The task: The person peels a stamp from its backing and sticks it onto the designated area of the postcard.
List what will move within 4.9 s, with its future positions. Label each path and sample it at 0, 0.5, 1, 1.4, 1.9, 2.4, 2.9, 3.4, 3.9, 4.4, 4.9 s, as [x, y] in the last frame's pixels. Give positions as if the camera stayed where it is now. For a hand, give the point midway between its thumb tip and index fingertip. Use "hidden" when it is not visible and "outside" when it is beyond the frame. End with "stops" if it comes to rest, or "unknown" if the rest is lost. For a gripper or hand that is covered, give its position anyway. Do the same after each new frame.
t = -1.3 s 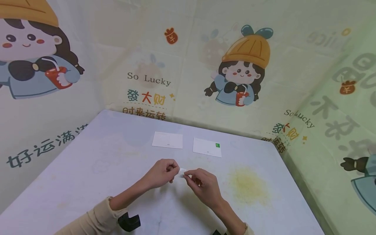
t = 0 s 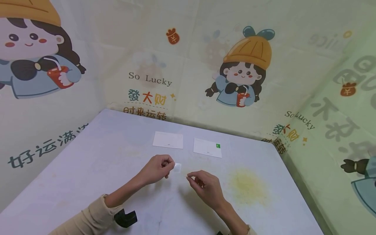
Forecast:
green stamp: [177, 167] [178, 167] [178, 167] [179, 168] [181, 170] [181, 172] [182, 174] [183, 174] [183, 173] [185, 171] [187, 168]
clear stamp backing: [187, 177] [187, 179] [185, 192] stops
left hand: [173, 169] [173, 169] [174, 169] [175, 170] [176, 171] [177, 174] [177, 177] [178, 177] [178, 176] [174, 170] [170, 165]
right hand: [188, 181] [189, 180] [188, 180] [188, 180] [187, 180] [185, 181] [185, 184] [185, 181] [188, 178] [189, 173] [190, 170]

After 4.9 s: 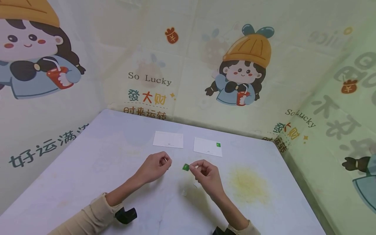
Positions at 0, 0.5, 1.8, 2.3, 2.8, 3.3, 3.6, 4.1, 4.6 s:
green stamp: [186, 167] [186, 164] [186, 157] [186, 154] [185, 151] [184, 149] [183, 147] [185, 146] [185, 142]
left hand: [170, 164] [169, 158] [163, 148] [164, 144] [162, 143] [161, 142] stops
right hand: [190, 169] [190, 166] [189, 158] [189, 155] [188, 152] [186, 149] [186, 148] [187, 147] [187, 143]

